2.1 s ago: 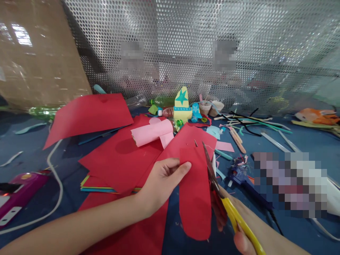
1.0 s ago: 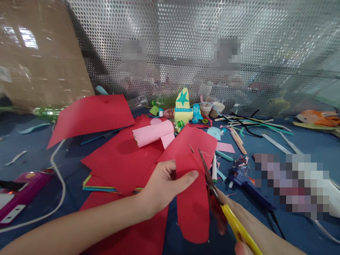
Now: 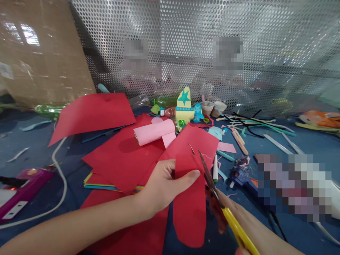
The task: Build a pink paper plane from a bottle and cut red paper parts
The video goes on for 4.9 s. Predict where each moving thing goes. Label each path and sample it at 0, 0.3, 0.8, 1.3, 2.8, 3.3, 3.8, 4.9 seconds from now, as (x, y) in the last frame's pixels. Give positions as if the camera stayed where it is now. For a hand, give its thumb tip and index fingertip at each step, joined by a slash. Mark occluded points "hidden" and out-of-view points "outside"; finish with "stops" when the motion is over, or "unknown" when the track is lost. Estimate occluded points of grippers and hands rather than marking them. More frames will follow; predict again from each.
rounded red paper strip: (190, 200) (189, 199) (193, 202) (196, 202) (185, 183) (177, 183) (172, 181) (172, 188)
left hand: (202, 174)/(201, 178) (202, 174)/(200, 179) (199, 172)/(200, 179) (200, 171)/(202, 179) (196, 164)/(196, 174) (195, 161)/(192, 167) (193, 160)/(191, 166) (197, 168)/(196, 173)
right hand: outside/(198, 183) outside/(198, 185) outside/(196, 182) (241, 247)/(195, 195) (242, 245)/(213, 218) unknown

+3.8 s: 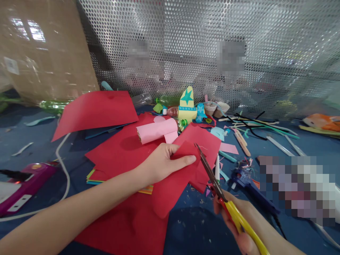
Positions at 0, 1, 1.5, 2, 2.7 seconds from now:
rounded red paper strip: (175, 179) (175, 187) (173, 178) (171, 170) (176, 177)
left hand: (196, 160)/(194, 166) (200, 167)/(199, 173) (196, 167)/(187, 167) (193, 158)/(189, 166) (196, 167)/(187, 176)

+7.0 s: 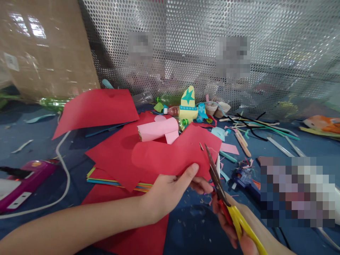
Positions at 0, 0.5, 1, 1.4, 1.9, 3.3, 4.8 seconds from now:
rounded red paper strip: (171, 159) (170, 153) (167, 142) (168, 142) (173, 147) (176, 142) (181, 145)
left hand: (199, 163)/(211, 188) (199, 161)/(208, 180) (197, 156)/(195, 162) (197, 156)/(199, 169) (202, 161)/(203, 173) (195, 156)/(204, 178) (200, 158)/(204, 177)

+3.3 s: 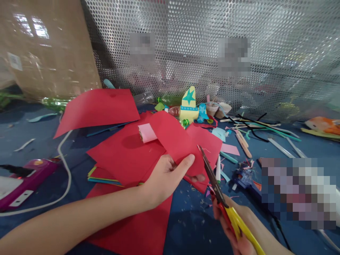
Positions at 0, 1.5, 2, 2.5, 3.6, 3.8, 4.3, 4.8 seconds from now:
yellow and red handled scissors: hidden hidden (232, 164) (205, 144) (207, 140) stops
rounded red paper strip: (176, 142) (181, 145) (189, 161) (195, 175) (202, 179) (203, 175) (206, 171) (204, 170)

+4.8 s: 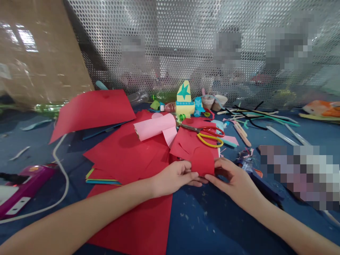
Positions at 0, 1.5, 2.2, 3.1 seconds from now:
rounded red paper strip: (202, 162) (205, 192) (223, 182) (199, 174)
left hand: (207, 174)/(200, 178) (190, 191)/(197, 190) (200, 160)/(195, 172) (201, 171)/(199, 165)
right hand: (207, 174)/(210, 176) (218, 192)/(206, 196) (236, 177)/(223, 177) (204, 136)/(204, 130)

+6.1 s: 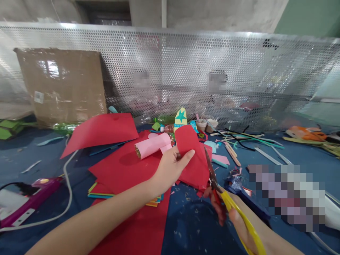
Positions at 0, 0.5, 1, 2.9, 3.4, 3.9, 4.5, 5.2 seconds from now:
yellow and red handled scissors: (220, 194) (218, 192) (217, 191) (223, 199) (224, 199) (224, 200) (225, 198) (223, 200)
rounded red paper strip: (191, 154) (192, 153) (189, 152) (194, 162) (196, 166) (197, 168) (198, 169) (199, 170)
left hand: (195, 151)/(197, 151) (195, 151)/(198, 152) (193, 150)/(195, 152) (203, 163)/(201, 161) (204, 165)/(202, 162) (205, 165)/(202, 162) (204, 161)/(203, 160) (202, 161)/(191, 175)

